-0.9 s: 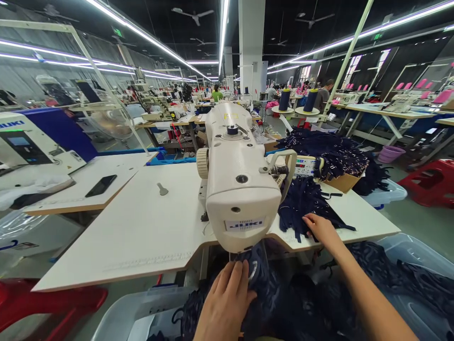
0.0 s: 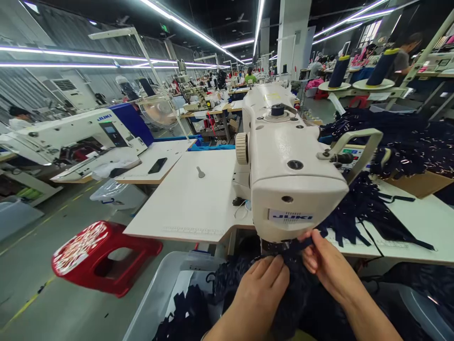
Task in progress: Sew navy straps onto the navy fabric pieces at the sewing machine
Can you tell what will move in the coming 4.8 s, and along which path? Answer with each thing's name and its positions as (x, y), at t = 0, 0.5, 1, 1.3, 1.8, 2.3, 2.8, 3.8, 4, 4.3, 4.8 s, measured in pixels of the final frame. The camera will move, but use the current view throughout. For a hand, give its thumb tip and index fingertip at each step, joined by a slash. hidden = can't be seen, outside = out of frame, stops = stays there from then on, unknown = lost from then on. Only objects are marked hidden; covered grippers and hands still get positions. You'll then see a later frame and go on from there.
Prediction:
navy strap: (299, 245) (293, 246) (290, 247) (290, 247) (285, 246) (285, 245) (284, 245) hidden hidden hidden hidden
navy fabric piece: (297, 287) (295, 286) (294, 286) (294, 287) (295, 287) (295, 285) (296, 284) (303, 279) stops
left hand: (282, 281)/(289, 268) (280, 285)/(289, 271) (280, 286)/(289, 268) (277, 288)/(289, 270) (280, 284)/(291, 270) (278, 284)/(291, 271) (280, 282)/(292, 266) (291, 273)/(289, 252) (291, 270)/(287, 250) stops
right hand: (311, 231)/(300, 238) (294, 236)/(297, 246) (292, 243)/(293, 246) (291, 239)/(299, 246) (286, 239)/(295, 248) (286, 240)/(294, 248) (286, 240)/(295, 249) (285, 232)/(277, 231) (281, 225)/(279, 222) (284, 228)/(280, 227) (282, 229)/(277, 229)

